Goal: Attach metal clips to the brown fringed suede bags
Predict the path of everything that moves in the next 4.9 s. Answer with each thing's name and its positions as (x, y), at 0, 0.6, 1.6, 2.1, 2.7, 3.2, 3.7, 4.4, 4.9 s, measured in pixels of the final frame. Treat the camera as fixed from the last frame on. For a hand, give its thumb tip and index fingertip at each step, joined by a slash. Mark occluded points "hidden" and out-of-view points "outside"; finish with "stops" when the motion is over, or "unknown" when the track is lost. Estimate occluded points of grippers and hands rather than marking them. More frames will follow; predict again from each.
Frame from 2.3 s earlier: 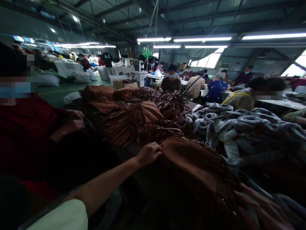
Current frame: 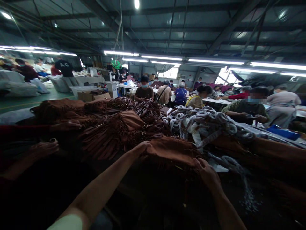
brown fringed suede bag: (172, 152) (174, 159) (183, 152) (176, 159) (176, 161) (180, 152) (176, 146) (177, 154) (176, 152)
left hand: (153, 147)/(155, 144) (154, 151)/(155, 141) (155, 131)/(154, 128) (151, 165)/(149, 161) (152, 164)/(150, 156) (174, 174)/(169, 155) (166, 144)/(170, 148) (157, 153)/(151, 162) (155, 152)/(151, 159)
right hand: (196, 162)/(196, 158) (193, 171)/(194, 170) (207, 156)/(207, 152) (202, 171)/(198, 166) (213, 181)/(208, 180) (196, 156)/(196, 152) (197, 157)/(190, 157) (197, 166)/(198, 171) (191, 168)/(189, 166)

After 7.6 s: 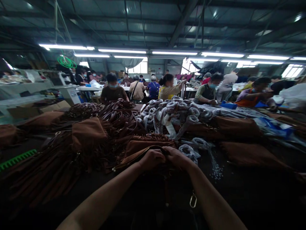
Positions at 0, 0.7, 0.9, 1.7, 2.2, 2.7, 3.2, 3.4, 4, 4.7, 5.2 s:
coiled strap in white wrapping with metal clip: (188, 153) (188, 153) (188, 153) (188, 153) (188, 153) (188, 153) (188, 153) (188, 153) (168, 145) (147, 137) (145, 137)
thin plastic loop fastener: hidden hidden (214, 147) (166, 169) (164, 169) (162, 164) (159, 153) (161, 152) (165, 160) stops
left hand: (166, 161)/(167, 162) (165, 158)/(165, 158) (166, 158)/(165, 158) (164, 160)/(165, 157) (162, 156)/(163, 157) (159, 153)/(159, 154) (159, 152)/(158, 154) (160, 149)/(160, 151) unknown
right hand: (164, 155)/(160, 151) (216, 147)/(217, 148) (214, 148)/(214, 148) (165, 172)/(168, 183) (163, 171)/(165, 181) (162, 168)/(160, 163) (160, 153)/(159, 153) (161, 153)/(160, 154) (164, 157)/(160, 156) (161, 157)/(160, 156) (159, 157)/(160, 156)

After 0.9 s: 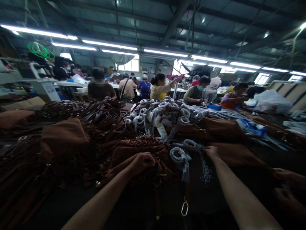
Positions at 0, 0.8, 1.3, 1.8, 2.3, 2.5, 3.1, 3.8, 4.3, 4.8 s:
coiled strap in white wrapping with metal clip: (179, 158) (179, 158) (179, 158) (179, 158) (179, 158) (179, 158) (159, 150) (137, 141) (134, 141) (133, 140)
thin plastic loop fastener: (204, 149) (156, 178) (155, 178) (152, 172) (149, 160) (152, 159) (156, 168) (155, 167) (156, 165) (151, 162)
left hand: (156, 165)/(155, 164) (154, 167)/(156, 164) (152, 163)/(154, 164) (150, 160)/(150, 161) (149, 158)/(148, 161) (151, 156)/(150, 158) unknown
right hand: (203, 149)/(203, 150) (156, 182)/(159, 194) (153, 181)/(156, 192) (152, 177)/(151, 171) (150, 160)/(149, 160) (152, 160)/(150, 160) (155, 164)/(150, 163) (151, 165)/(150, 163) stops

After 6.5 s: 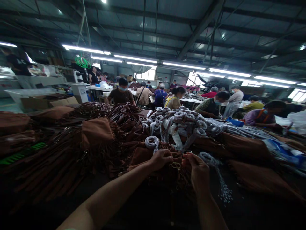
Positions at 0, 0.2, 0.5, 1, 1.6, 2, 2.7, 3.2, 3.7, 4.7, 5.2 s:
coiled strap in white wrapping with metal clip: (152, 143) (152, 143) (152, 143) (152, 143) (152, 143) (152, 143) (152, 143) (152, 143) (153, 143) (171, 162) (165, 172)
thin plastic loop fastener: (179, 157) (179, 156) (179, 157) (175, 159) (176, 156) (174, 159) (173, 159) (172, 159) hidden hidden hidden
left hand: (173, 158)/(172, 159) (172, 158)/(172, 160) (173, 159)/(172, 160) (174, 161)/(173, 160) (174, 156)/(172, 155) (175, 162)/(174, 161) (174, 162)/(174, 161) (172, 162)/(172, 162) (161, 151)/(162, 150) (156, 173)/(156, 153) (154, 154)/(156, 153)
right hand: (188, 154)/(186, 153) (188, 152)/(187, 151) (190, 153)/(188, 152) (176, 159)/(173, 159) (179, 159)/(178, 158) (176, 159)/(174, 159) (175, 159)/(174, 159) (174, 160)/(171, 160) (171, 160)/(169, 159) (176, 175)/(171, 161) (174, 173)/(164, 167)

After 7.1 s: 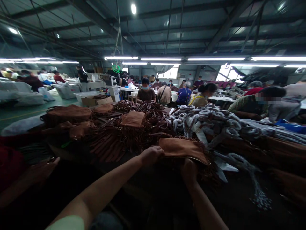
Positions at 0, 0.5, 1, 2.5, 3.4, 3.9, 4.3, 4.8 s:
brown fringed suede bag: (183, 151) (183, 152) (182, 152) (180, 151) (181, 153) (180, 154) (179, 154) (191, 153)
brown leather strap with gold clips: hidden hidden hidden hidden (160, 134) (160, 135) (159, 130) (210, 160)
left hand: (159, 159)/(166, 157) (161, 158)/(166, 156) (157, 149)/(162, 147) (187, 163)/(195, 159) (154, 139)/(152, 137) (155, 141)/(153, 141) (155, 126)/(153, 125) (214, 152)/(210, 151)
right hand: (184, 163)/(182, 166) (164, 159)/(164, 161) (189, 162)/(191, 167) (210, 174)/(207, 174) (204, 176)/(204, 171) (204, 176)/(204, 172) (203, 177)/(204, 171) (214, 166)/(214, 157)

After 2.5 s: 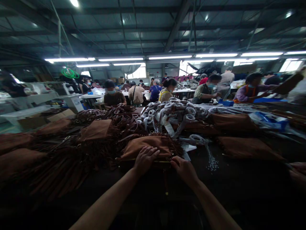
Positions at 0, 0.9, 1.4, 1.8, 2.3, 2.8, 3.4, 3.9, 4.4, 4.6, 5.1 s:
brown fringed suede bag: (147, 149) (149, 150) (149, 151) (149, 152) (147, 150) (152, 148) (154, 147) (152, 147) (154, 147) (154, 147) (152, 147)
brown leather strap with gold clips: hidden (129, 137) (129, 138) (123, 134) (165, 150) (188, 161) (189, 164) (191, 161) stops
left hand: (155, 158)/(162, 151) (124, 145)/(122, 143) (125, 146)/(123, 147) (117, 132)/(116, 131) (165, 142)/(164, 141) (188, 157)/(186, 155) (186, 154)/(183, 161) (182, 162)/(179, 156) (181, 169)/(181, 166) (180, 169)/(178, 168) (173, 161)/(174, 150)
right hand: (174, 161)/(172, 161) (171, 163)/(173, 159) (172, 164)/(173, 159) (172, 165)/(173, 159) (169, 154)/(170, 146) (185, 160)/(183, 155) (188, 164)/(186, 159) (190, 160)/(188, 156) stops

